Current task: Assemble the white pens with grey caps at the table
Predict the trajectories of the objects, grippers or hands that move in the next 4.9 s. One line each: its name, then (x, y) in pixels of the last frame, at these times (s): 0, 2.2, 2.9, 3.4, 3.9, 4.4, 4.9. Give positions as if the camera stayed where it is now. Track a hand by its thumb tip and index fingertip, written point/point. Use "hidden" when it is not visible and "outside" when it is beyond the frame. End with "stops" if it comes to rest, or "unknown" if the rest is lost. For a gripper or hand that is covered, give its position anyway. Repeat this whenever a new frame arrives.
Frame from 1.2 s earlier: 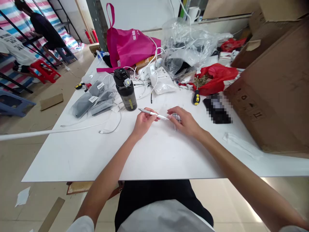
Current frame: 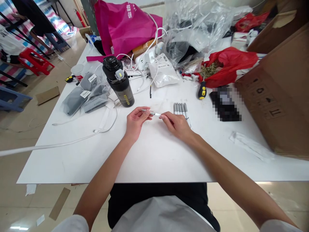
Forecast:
white pen with grey grip: (156, 115) (140, 115) (151, 119) (147, 114) (150, 114) stops
left hand: (150, 110)/(149, 108) (139, 106)/(146, 111) (151, 114)/(146, 117) (145, 109)/(144, 110) (144, 108)/(147, 108) (149, 111)/(152, 110) (149, 109)/(148, 111)

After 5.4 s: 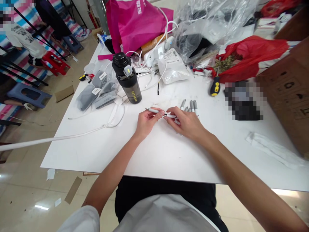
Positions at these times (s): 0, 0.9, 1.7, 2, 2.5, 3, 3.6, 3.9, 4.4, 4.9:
left hand: (166, 112)/(164, 113) (166, 113)/(165, 110) (157, 106)/(161, 105) (150, 102)/(159, 103) (153, 103)/(161, 104) (162, 109)/(164, 110) (169, 117)/(165, 113) (167, 113)/(165, 111) (165, 111)/(163, 110) (162, 110)/(161, 108)
right hand: (166, 118)/(168, 115) (167, 117)/(165, 115) (170, 114)/(167, 113) (171, 113)/(169, 115) (171, 114)/(168, 115) (168, 117)/(166, 112) (167, 118)/(168, 117) (167, 116)/(169, 113) (168, 115)/(168, 113) (169, 114)/(169, 114)

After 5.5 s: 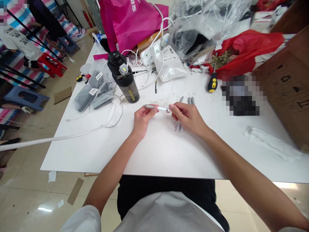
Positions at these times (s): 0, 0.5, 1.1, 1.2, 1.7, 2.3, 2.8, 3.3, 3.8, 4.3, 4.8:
white pen with grey grip: (161, 108) (163, 104) (174, 109) (175, 109) (195, 99) (198, 102) (185, 109) (161, 107) (156, 112) (150, 113) (147, 110)
left hand: (158, 107)/(157, 106) (159, 109)/(157, 106) (170, 117)/(168, 116) (171, 118)/(168, 116) (160, 108)/(163, 111) (165, 111)/(166, 113) (178, 126)/(176, 122) (146, 100)/(148, 101) (153, 104)/(157, 98) (155, 107)/(150, 105) (151, 110)/(147, 110)
right hand: (168, 107)/(170, 114) (174, 102)/(172, 102) (177, 101)/(182, 101) (179, 99)/(183, 100) (207, 78)/(192, 91) (214, 77)/(206, 99) (202, 83)/(193, 105) (166, 109)/(164, 112) (156, 124)/(159, 126) (168, 111)/(175, 113) (177, 110)/(181, 113)

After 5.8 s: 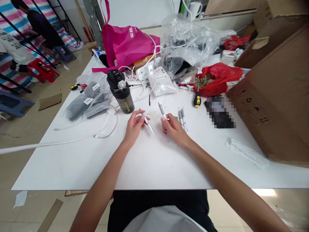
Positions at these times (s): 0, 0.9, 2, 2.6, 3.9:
white pen with grey grip: (147, 122) (144, 124) (142, 124) (141, 130) (141, 130)
white pen with grey grip: (164, 115) (154, 129) (160, 123) (153, 136) (142, 111)
left hand: (145, 116)/(145, 113) (149, 123)/(145, 115) (144, 120)/(142, 118) (146, 118)/(145, 116) (143, 113)/(141, 115)
right hand: (159, 119)/(162, 123) (155, 131)/(155, 130) (157, 124)/(159, 126) (151, 124)/(155, 125) (153, 124)/(152, 124)

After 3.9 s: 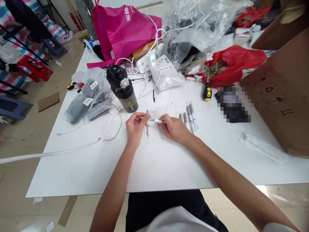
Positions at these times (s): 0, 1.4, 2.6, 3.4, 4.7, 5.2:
white pen with grey grip: (158, 121) (153, 118) (156, 118) stops
left hand: (150, 114)/(147, 115) (149, 114)/(147, 116) (160, 119)/(156, 117) (160, 120)/(157, 118) (156, 119)/(151, 110) (151, 116)/(148, 112)

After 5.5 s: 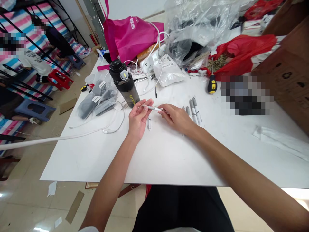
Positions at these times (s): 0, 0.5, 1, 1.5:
white pen with grey grip: (156, 108) (157, 108) (158, 107) (169, 102)
left hand: (149, 106)/(145, 102) (147, 105)/(143, 104) (146, 105)/(142, 104) (160, 110)/(157, 110)
right hand: (160, 113)/(159, 112) (161, 110)/(159, 108) (161, 108)/(161, 109) (180, 88)/(178, 95)

